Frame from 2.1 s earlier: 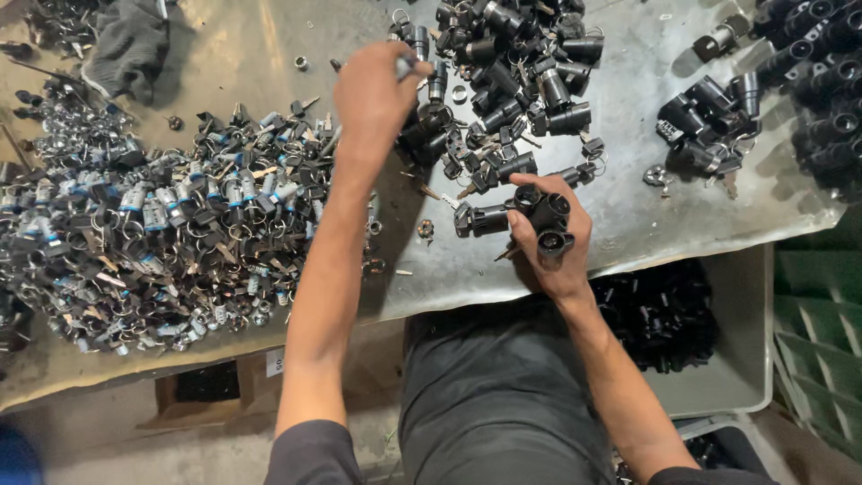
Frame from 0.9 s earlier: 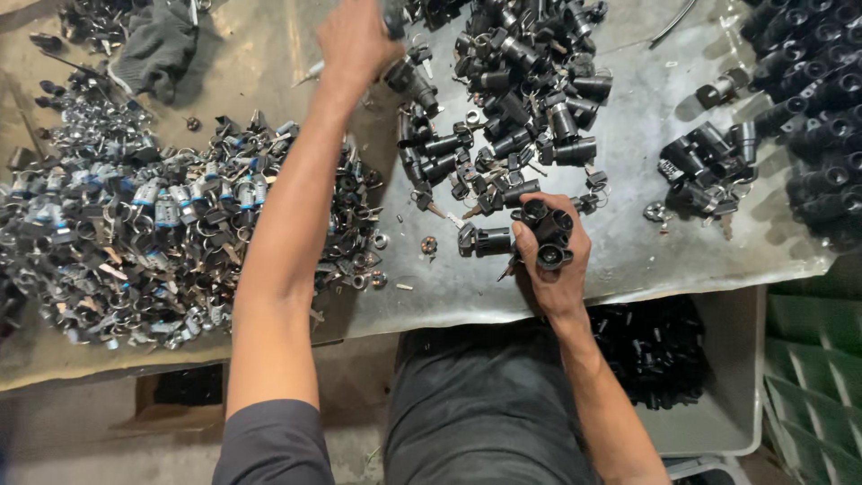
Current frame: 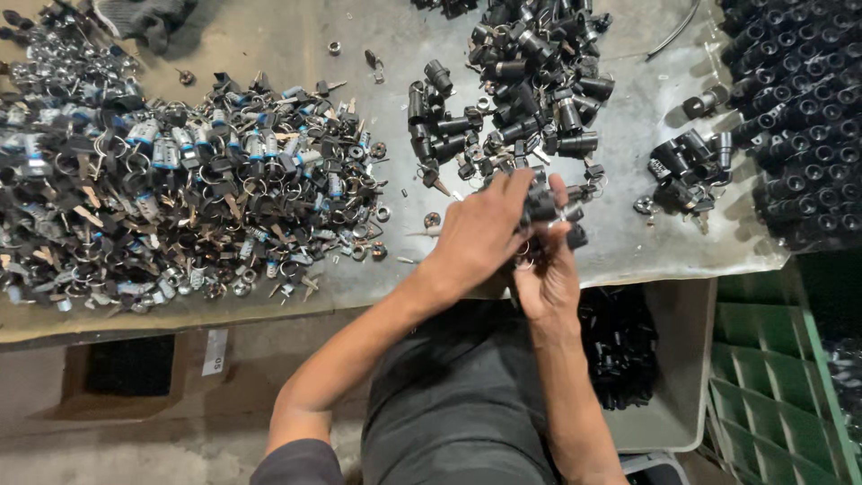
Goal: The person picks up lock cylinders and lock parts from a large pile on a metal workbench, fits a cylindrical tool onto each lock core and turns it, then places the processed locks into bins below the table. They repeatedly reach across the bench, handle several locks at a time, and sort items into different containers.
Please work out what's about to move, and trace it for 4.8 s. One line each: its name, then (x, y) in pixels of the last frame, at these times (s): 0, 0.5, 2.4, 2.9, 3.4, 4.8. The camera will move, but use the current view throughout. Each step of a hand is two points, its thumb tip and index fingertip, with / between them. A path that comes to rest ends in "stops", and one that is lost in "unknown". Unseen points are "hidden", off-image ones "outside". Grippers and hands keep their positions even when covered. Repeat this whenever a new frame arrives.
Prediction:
grey-handled screwdriver: (482, 232) (480, 264) hidden (415, 7) hidden hidden
bunch of black locks with keys: (555, 222) (568, 237) (543, 232) (542, 234) stops
left hand: (534, 229)/(533, 176) (547, 246)/(577, 221) unknown
right hand: (573, 230)/(559, 180) (567, 231)/(560, 222) (551, 244)/(557, 191) (546, 252)/(554, 194) (548, 253)/(553, 194) (549, 260)/(553, 200)

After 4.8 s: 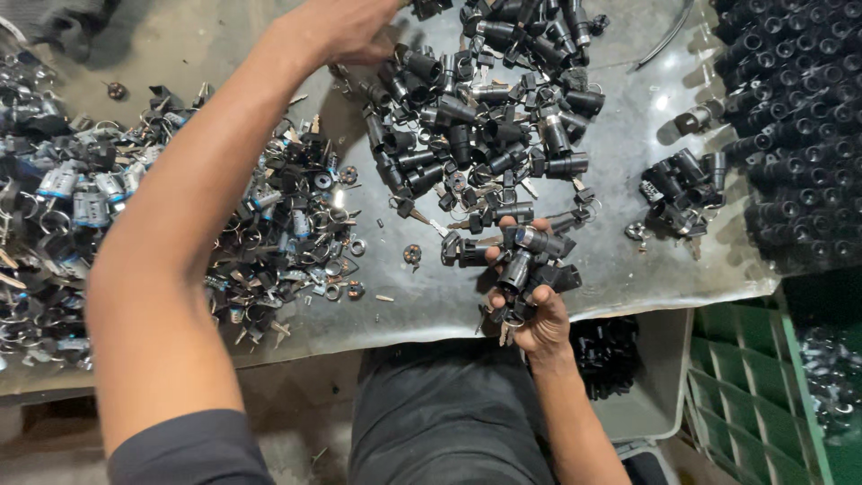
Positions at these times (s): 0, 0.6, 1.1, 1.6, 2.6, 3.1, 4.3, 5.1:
bunch of black locks with keys: (531, 267) (533, 270) (529, 265) (523, 257) (507, 258) (576, 334) outside hidden
small handful of black locks: hidden (421, 86) (427, 73) (424, 16) (481, 58) (575, 331) hidden hidden
left hand: (387, 54)/(430, 7) (387, 99)/(458, 78) (406, 91)/(442, 58) (419, 49)/(424, 15) (469, 79)/(468, 41) (595, 365)/(626, 336) outside (451, 369)/(458, 360)
right hand: (538, 293)/(539, 221) (538, 295)/(542, 224) (531, 287)/(539, 217) (515, 293)/(531, 214) (502, 297)/(522, 215) (545, 365)/(563, 322) outside (569, 343)/(575, 319)

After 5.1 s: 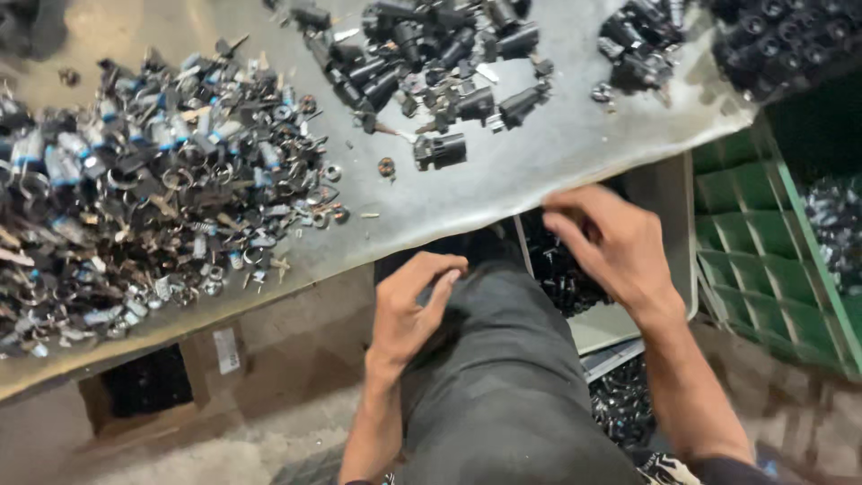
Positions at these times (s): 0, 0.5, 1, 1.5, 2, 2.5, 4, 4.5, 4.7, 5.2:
grey-handled screwdriver: hidden hidden hidden (338, 323) (365, 303) (382, 306) (385, 298) (400, 316) (414, 293) (387, 310)
black lock cylinder with key: (520, 104) (492, 115) (553, 216) (471, 291) (484, 311) (492, 313) (489, 314) hidden hidden hidden
left hand: (448, 270)/(452, 260) outside (341, 51)/(322, 17) (359, 304)/(357, 300) (356, 301)/(386, 295) (378, 307)/(403, 302) (368, 304)/(403, 297) (394, 315)/(426, 307) (401, 296)/(431, 296) (380, 314)/(408, 297)
right hand: (555, 220)/(556, 195) (520, 146)/(508, 109) (527, 218)/(544, 189) (467, 305)/(456, 273) (475, 323)/(468, 303) (481, 320)/(477, 304) (483, 327)/(478, 300) (501, 350)/(503, 336) (518, 358)/(524, 363) (525, 352)/(519, 336)

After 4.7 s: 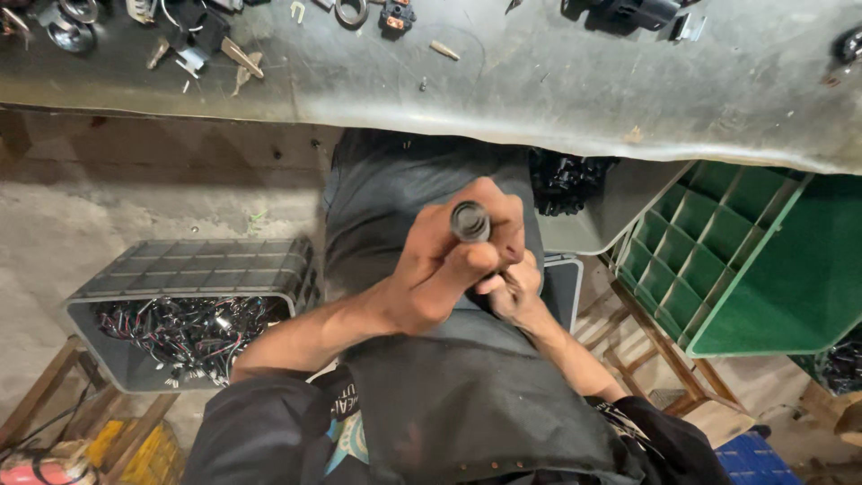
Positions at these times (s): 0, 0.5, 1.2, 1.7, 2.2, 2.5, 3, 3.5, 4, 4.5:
grey-handled screwdriver: (470, 224) (453, 261) (467, 257) (487, 270) (514, 215) (414, 262) (485, 192) (496, 186) (494, 209) (507, 253)
black lock cylinder with key: hidden hidden hidden hidden hidden hidden (586, 216) (609, 205) (613, 219) (587, 221)
left hand: (482, 251)/(500, 245) (476, 302)/(506, 270) (488, 294)/(517, 268) (518, 292)/(534, 278) (524, 248)/(530, 247) (431, 305)/(478, 274) (512, 215)/(497, 221) (523, 202)/(503, 209) (536, 216)/(520, 216) (553, 243)/(556, 225)
right hand: (487, 276)/(484, 277) (513, 290)/(503, 260) (517, 303)/(507, 283) (517, 283)/(509, 262) (499, 285)/(497, 258) (496, 276)/(490, 244) (595, 232)/(575, 197) (650, 211)/(633, 182) (644, 211)/(634, 183) (638, 230)/(610, 178)

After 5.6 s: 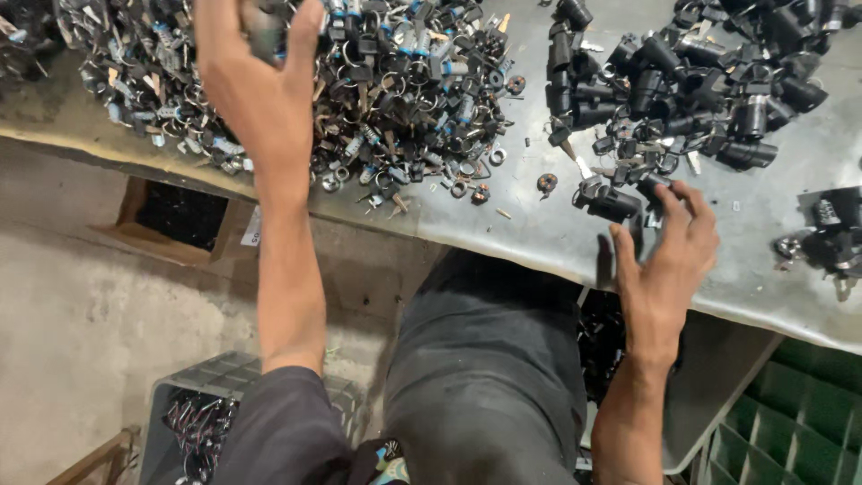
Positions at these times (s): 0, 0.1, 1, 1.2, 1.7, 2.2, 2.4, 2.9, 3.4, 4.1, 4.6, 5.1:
grey-handled screwdriver: (267, 30) (267, 137) (505, 300) (485, 290) (453, 278) (463, 290) (485, 293) (503, 298) (525, 290) (517, 295) (525, 295) (555, 312)
black lock cylinder with key: (609, 202) (609, 202) (622, 206) (655, 240) (605, 317) (559, 337) (551, 346) (554, 351) hidden hidden hidden hidden
left hand: (312, 17)/(276, 14) (306, 94)/(286, 86) (540, 284)/(534, 277) (526, 278)/(521, 271) (457, 261)/(468, 262) (416, 286)/(486, 303) (452, 290)/(515, 313) (478, 296)/(534, 321) (520, 282)/(537, 326) (499, 290)/(557, 317) (515, 289)/(550, 329) (549, 308)/(553, 354)
right hand: (613, 232)/(649, 195) (622, 226)/(652, 190) (608, 234)/(639, 204) (633, 265)/(656, 234) (590, 345)/(590, 292) (546, 355)/(538, 332) (538, 362)/(534, 341) (537, 366)/(532, 347) (524, 392)/(522, 371) (556, 440)/(537, 414) (567, 443)/(546, 424) (534, 436)/(528, 417)

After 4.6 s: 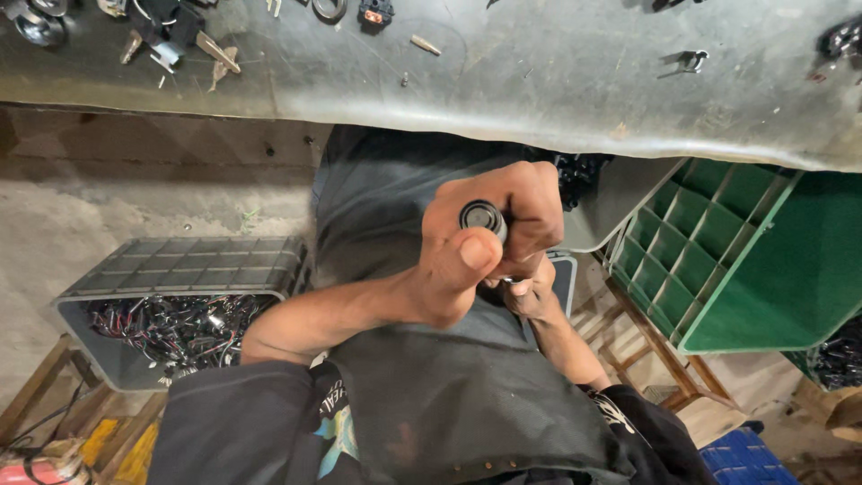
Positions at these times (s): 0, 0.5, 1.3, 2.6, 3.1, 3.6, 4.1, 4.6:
grey-handled screwdriver: (482, 224) (523, 223) (365, 293) (466, 263) (483, 222) (485, 243) (505, 236) (514, 222)
black lock cylinder with key: hidden hidden (492, 258) hidden (490, 299) hidden hidden hidden
left hand: (472, 248)/(518, 250) (523, 244)/(518, 266) (386, 311)/(455, 314) (471, 257)/(480, 271) (494, 225)/(497, 265) (516, 257)/(517, 271) (525, 243)/(511, 282) (534, 230)/(506, 270)
right hand: (520, 293)/(496, 272) (490, 303)/(480, 278) (483, 281)/(478, 255) (499, 277)/(487, 257) (486, 283)/(482, 271) (515, 261)/(507, 277) (495, 290)/(488, 281) (461, 307)/(448, 272)

